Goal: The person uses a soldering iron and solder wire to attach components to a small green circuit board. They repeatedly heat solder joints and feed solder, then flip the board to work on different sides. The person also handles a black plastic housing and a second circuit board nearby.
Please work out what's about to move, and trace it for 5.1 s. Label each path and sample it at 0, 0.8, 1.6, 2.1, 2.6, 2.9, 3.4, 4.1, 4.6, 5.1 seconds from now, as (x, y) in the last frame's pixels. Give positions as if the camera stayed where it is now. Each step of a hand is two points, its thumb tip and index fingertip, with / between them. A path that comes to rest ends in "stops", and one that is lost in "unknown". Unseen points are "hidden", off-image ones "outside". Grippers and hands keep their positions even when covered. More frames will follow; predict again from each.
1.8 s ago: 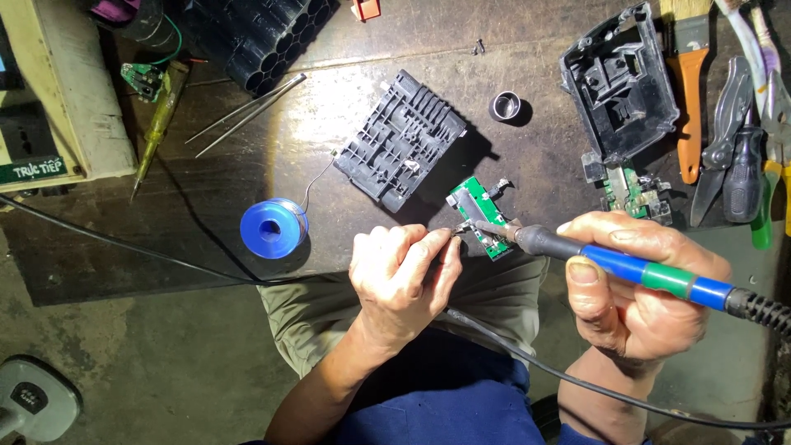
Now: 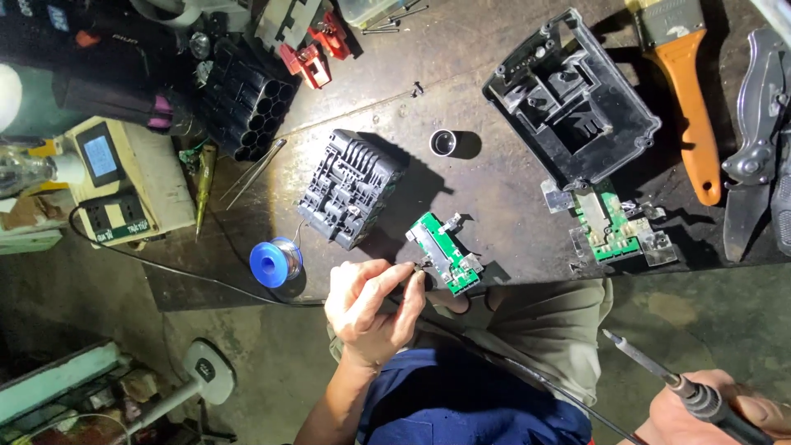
blue and black soldering iron: (717, 410) (699, 421) (652, 415) (669, 423) (689, 423) (685, 426) outside (717, 443) (695, 424) (696, 420)
bright green circuit board: (445, 253) (445, 253) (445, 253) (445, 253) (451, 275) (459, 300) (479, 331) (410, 288) (417, 274) (423, 277)
left hand: (419, 272)/(410, 268) (396, 283)/(382, 281) (383, 291)/(374, 285) (457, 327)/(469, 329) (430, 316)/(445, 336) (429, 339)/(438, 361) (434, 366)/(431, 380) (355, 344)/(365, 327) (367, 336)/(376, 312) (370, 332)/(378, 326)
right hand: (760, 411)/(777, 428) (705, 390)/(704, 419) outside outside outside outside outside outside outside outside

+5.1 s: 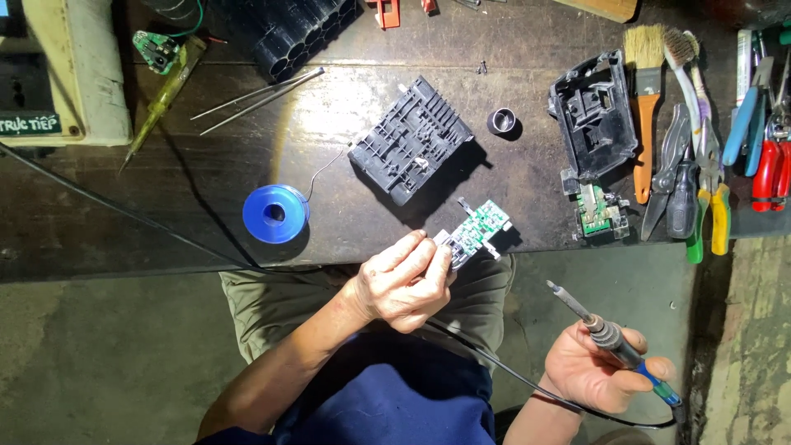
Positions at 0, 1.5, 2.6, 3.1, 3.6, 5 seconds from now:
blue and black soldering iron: (615, 344) (666, 340) (668, 234) (638, 251) (615, 256) (673, 307)
bright green circuit board: (472, 234) (482, 209) stops
dull green circuit board with black connector: (593, 208) (593, 208) (594, 209) (570, 214) (549, 219) (582, 236)
left hand: (452, 277)/(443, 276) (495, 267)/(482, 257) (492, 256)/(489, 236) (492, 257)/(487, 239) (495, 276)/(488, 267) (578, 268)/(574, 264)
right hand: (643, 379)/(654, 366) (677, 380)/(683, 369) (602, 233)/(644, 254) (575, 248)/(614, 274) (551, 260)/(592, 284) (672, 335)/(675, 328)

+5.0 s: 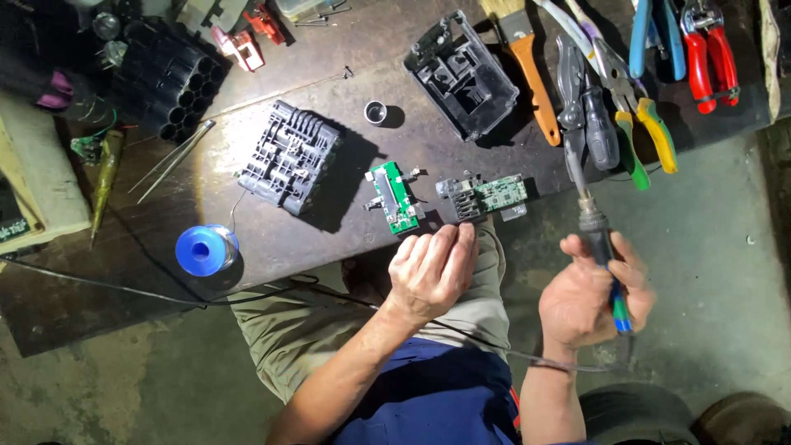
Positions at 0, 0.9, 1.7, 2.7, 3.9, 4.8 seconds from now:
blue and black soldering iron: (599, 245) (561, 301) (540, 291) (534, 294) (543, 291) (541, 292)
dull green circuit board with black connector: (487, 198) (504, 194) (509, 196) (508, 195) (505, 199) (523, 194)
left hand: (471, 232)/(467, 228) (484, 221)/(483, 239) (476, 231)/(489, 244) (475, 221)/(489, 235) (477, 236)/(491, 232) (477, 231)/(492, 239)
right hand: (604, 275)/(609, 266) (571, 331)/(580, 308) (541, 306)/(552, 298) (550, 304)/(552, 299) (548, 303)/(565, 300) (546, 305)/(558, 303)

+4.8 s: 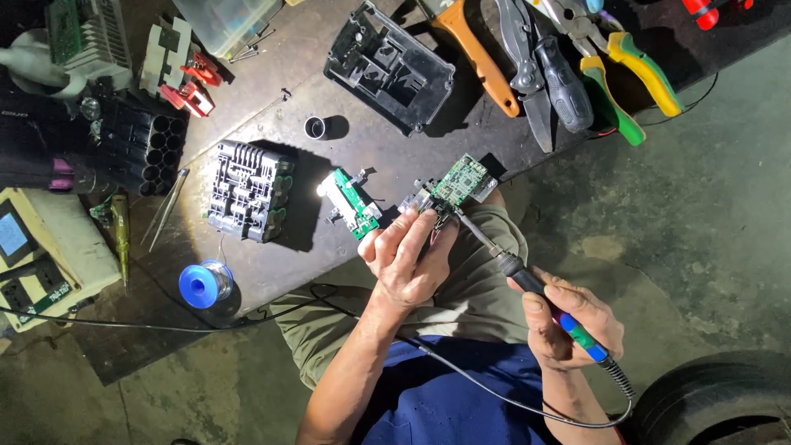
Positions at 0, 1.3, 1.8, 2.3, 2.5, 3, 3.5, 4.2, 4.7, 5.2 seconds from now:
blue and black soldering iron: (529, 282) (535, 295) (535, 279) (410, 202) (412, 191) (422, 235) (359, 260) (379, 201) (388, 200) (390, 199)
dull green circuit board with black connector: (454, 188) (461, 190) (474, 188) (477, 157) (484, 155) stops
small metal tab: hidden hidden (360, 263) (321, 262) (318, 258) (333, 269) (333, 279) (321, 260) (333, 243) (336, 239)
left hand: (432, 231)/(455, 234) (445, 229)/(458, 234) (355, 274)/(354, 270) (311, 274)/(316, 270) (308, 271)/(314, 262) (322, 285)/(329, 272) (345, 298)/(349, 290) (321, 269)/(315, 263) (336, 254)/(331, 245) (339, 250)/(333, 244)
right hand: (536, 295)/(551, 291) (560, 314)/(538, 299) (550, 309)/(539, 303) (407, 224)/(399, 223) (411, 226)/(414, 213) (404, 308)/(401, 265) (336, 291)/(348, 306) (346, 238)/(371, 247) (352, 230)/(372, 242) (357, 227)/(373, 240)

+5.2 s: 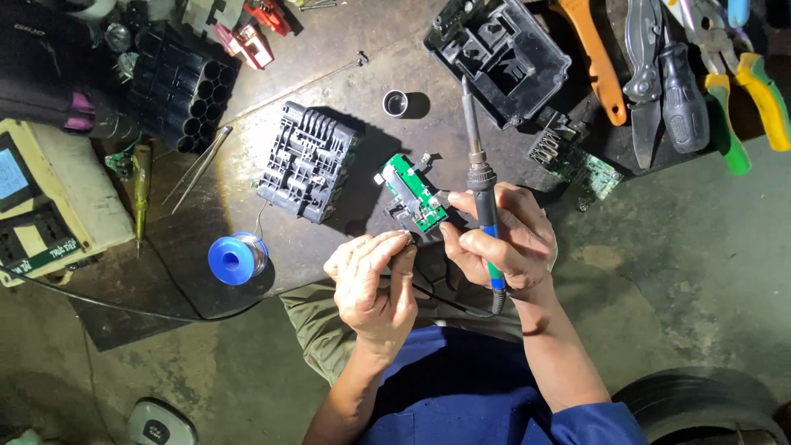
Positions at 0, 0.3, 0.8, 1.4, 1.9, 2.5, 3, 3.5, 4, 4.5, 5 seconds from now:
blue and black soldering iron: (484, 198) (485, 197) (485, 200) (484, 198) (484, 197) (481, 197) (479, 197) (483, 208) (481, 217) (465, 211) (469, 213)
bright green circuit board: (413, 193) (413, 193) (413, 193) (413, 193) (414, 191) (414, 193) (408, 197) (416, 202) (418, 211) (411, 221) (407, 230)
left hand: (411, 244)/(407, 238) (412, 243)/(408, 236) (402, 240)/(399, 233) (405, 241)/(400, 232) (414, 240)/(389, 215) (416, 246)/(395, 212) (402, 236)/(394, 213) (401, 229)/(392, 172) (405, 234)/(404, 203) (387, 263)/(410, 244) (392, 276)/(408, 256)
right hand: (440, 223)/(460, 241) (442, 225)/(460, 243) (440, 223)/(458, 240) (438, 222)/(459, 240) (426, 233)/(456, 241) (418, 236)/(452, 237) (423, 230)/(450, 239) (433, 232)/(457, 253) (427, 248)/(454, 267) (413, 243)/(437, 255) (417, 252)/(442, 257)

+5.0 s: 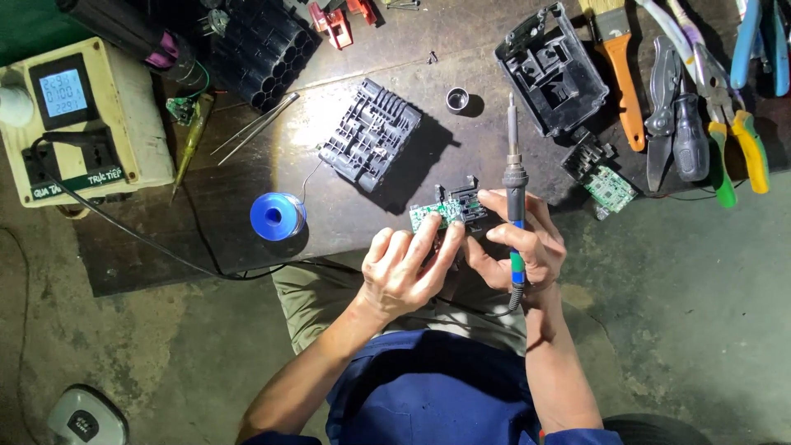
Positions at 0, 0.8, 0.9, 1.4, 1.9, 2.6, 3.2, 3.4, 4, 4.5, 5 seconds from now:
blue and black soldering iron: (515, 198) (518, 183) (515, 176) (532, 162) (519, 173) (497, 179) (503, 182) stops
bright green circuit board: (446, 213) (464, 213) (463, 208) (468, 221) (475, 230) (461, 238) (466, 236) stops
left hand: (440, 242)/(458, 226) (467, 249)/(463, 236) (465, 244)/(461, 233) (430, 209)/(452, 196) (430, 221)/(434, 213) (422, 231)/(427, 229) (423, 231)/(429, 227) (428, 232)/(435, 225) (434, 231)/(437, 230) (422, 219)/(430, 222) (425, 215)/(430, 219)
right hand: (459, 229)/(486, 233) (466, 228)/(489, 221) (468, 221)/(486, 219) (481, 212)/(511, 207) (483, 218)/(506, 218) (467, 222)/(488, 225) (469, 222)/(495, 227) stops

